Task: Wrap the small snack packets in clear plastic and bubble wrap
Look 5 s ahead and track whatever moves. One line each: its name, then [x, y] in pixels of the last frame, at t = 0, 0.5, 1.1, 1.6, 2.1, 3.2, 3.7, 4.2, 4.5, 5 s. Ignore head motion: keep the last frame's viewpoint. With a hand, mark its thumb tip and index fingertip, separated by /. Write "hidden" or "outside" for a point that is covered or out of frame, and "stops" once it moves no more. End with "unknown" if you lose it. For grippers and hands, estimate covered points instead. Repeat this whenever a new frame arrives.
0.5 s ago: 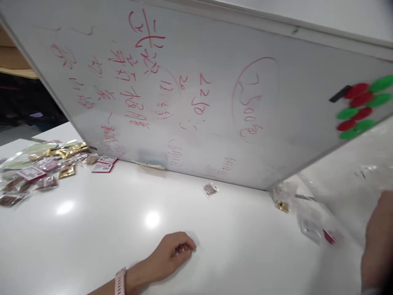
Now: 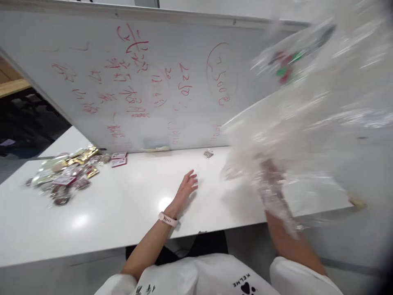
clear plastic sheet: hidden [178, 199] [170, 228] [164, 255] [165, 214] [175, 207] [165, 208] [176, 209] [174, 205] [169, 202]
clear plastic sheet: hidden [210, 177] [210, 188] [210, 188] hidden [228, 168] [223, 170] stops
translucent plastic bag with printed marks: hidden [225, 199] [236, 205] hidden hidden [257, 179] [260, 178] stops
left hand: [193, 179]/[195, 173] [143, 188]/[149, 185] [163, 233]/[159, 216] [56, 243]/[50, 242] [114, 180]/[116, 179] [173, 214]/[167, 195] [110, 181]/[100, 174] [100, 189]/[98, 187] [99, 189]/[83, 186] [95, 194]/[96, 187]

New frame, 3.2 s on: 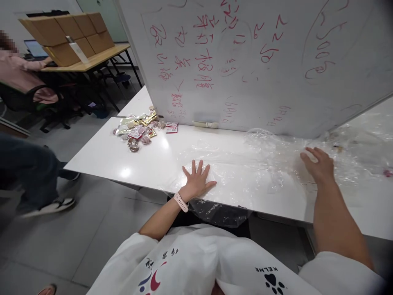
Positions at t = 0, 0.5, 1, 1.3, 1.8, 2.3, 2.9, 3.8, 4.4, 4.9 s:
clear plastic sheet: [218, 176] [208, 175] [219, 178] [215, 175] [213, 170] [222, 170] [217, 170] [212, 164] stops
clear plastic sheet: [282, 156] [274, 157] stops
small brown snack packet: hidden hidden [154, 144] [154, 145] [150, 141] [214, 173] [213, 179] [208, 172] [208, 170] [209, 168]
left hand: [216, 181]/[210, 165] [168, 141]/[161, 133] [158, 146]/[156, 144] [157, 145]/[146, 140] [154, 148]/[154, 144] [222, 185]/[226, 178] [195, 197]/[197, 197] [204, 174]/[204, 169] [204, 162]/[204, 159] [204, 166]/[202, 165]
right hand: [304, 153]/[301, 145] [211, 173]/[210, 160] [227, 169]/[223, 168] [223, 171]/[222, 159] [229, 157]/[226, 151] [239, 196]/[240, 183] [238, 193]/[235, 194] [214, 177]/[211, 174] [216, 162]/[215, 158] [215, 165]/[213, 167]

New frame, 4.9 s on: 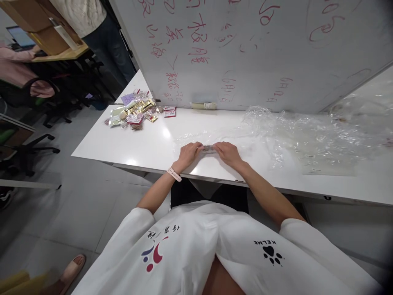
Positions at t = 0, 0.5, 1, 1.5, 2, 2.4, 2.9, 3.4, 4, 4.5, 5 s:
clear plastic sheet: [210, 147] [209, 148] [215, 150] [230, 150] [211, 149] [210, 153] [216, 142] [218, 146] [247, 152] hidden hidden
small brown snack packet: [208, 148] [205, 150] [207, 153] [210, 151] [210, 153] [209, 158] [216, 143] [218, 146] [247, 152] hidden hidden
left hand: [202, 147]/[201, 146] [190, 151]/[189, 148] [202, 146]/[198, 139] [217, 162]/[223, 156] [212, 165]/[216, 162] [210, 163]/[215, 153] [216, 135]/[214, 133] [217, 139]/[212, 132] [250, 155]/[247, 142] [210, 158]/[211, 150] [209, 159]/[213, 155]
right hand: [214, 145]/[212, 148] [207, 153]/[204, 146] [207, 159]/[204, 152] [243, 160]/[246, 158] [210, 156]/[204, 154] [212, 166]/[208, 155] [222, 133]/[218, 138] [215, 147]/[214, 137] [248, 155]/[245, 147] unknown

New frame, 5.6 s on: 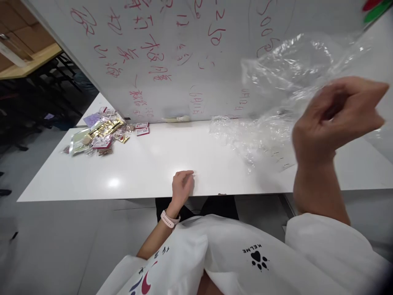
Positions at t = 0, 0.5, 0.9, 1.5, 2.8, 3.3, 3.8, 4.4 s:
clear plastic sheet: [295, 82] [182, 180] [186, 168] [196, 163] [194, 166] [195, 164] [201, 166] [193, 158]
gold and brown snack packet: hidden hidden hidden hidden [109, 137] [175, 156] [190, 173] [190, 173]
red and white snack packet: [101, 143] [101, 143] [101, 143] [102, 142] hidden [109, 151] stops
left hand: [192, 175]/[195, 173] [144, 159]/[166, 160] [148, 152]/[146, 148] [127, 138]/[115, 132] [123, 139]/[116, 135] [178, 154]/[176, 147] [183, 201]/[182, 183] [161, 174]/[159, 167]
right hand: [322, 98]/[309, 94] [190, 198]/[186, 190] [205, 177]/[202, 170] [205, 173]/[201, 165] [205, 172]/[201, 165] [203, 172]/[200, 164] [245, 179]/[251, 179] [234, 149]/[233, 146]

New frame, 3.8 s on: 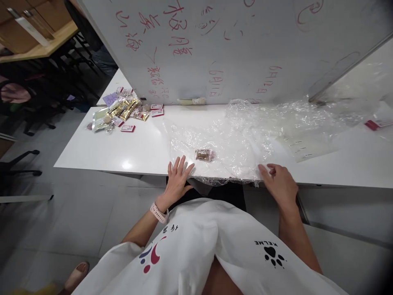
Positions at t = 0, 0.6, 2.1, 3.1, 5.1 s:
clear plastic sheet: [215, 149] [208, 139] [216, 146] [200, 144] hidden
left hand: [195, 180]/[194, 163] [175, 152]/[173, 146] [197, 151]/[199, 144] [198, 157]/[201, 146] [186, 134]/[189, 132]
right hand: [260, 165]/[266, 166] [255, 131]/[253, 129] [204, 160]/[199, 153] [203, 160]/[197, 150] [281, 128]/[284, 121]

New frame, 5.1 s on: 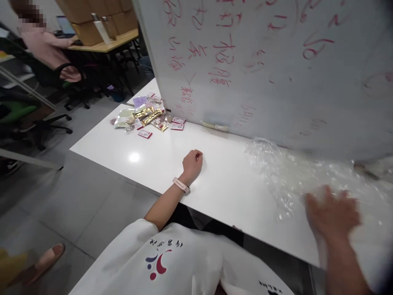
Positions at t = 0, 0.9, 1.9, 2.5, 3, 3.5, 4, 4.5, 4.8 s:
clear plastic sheet: [282, 176] [280, 188] [225, 196] [223, 185] [224, 180] [223, 180] [223, 181] [233, 185] [234, 189]
red and white snack packet: [177, 126] [177, 126] [177, 126] [177, 126] [177, 126] [179, 126] [182, 124] [218, 185] [217, 185]
left hand: [199, 157]/[203, 157] [239, 164]/[241, 169] [176, 148]/[175, 153] [188, 140]/[190, 136] [155, 134]/[147, 127] [181, 125]/[173, 119] [186, 127]/[180, 117] [216, 204]/[216, 180] [187, 204]/[193, 198]
right hand: [311, 188]/[315, 180] [304, 213]/[301, 207] [291, 239]/[287, 234] [227, 167]/[226, 159] [231, 166]/[230, 158] [231, 166]/[230, 159] [231, 165]/[230, 158] [234, 170]/[236, 159] [226, 224]/[226, 209]

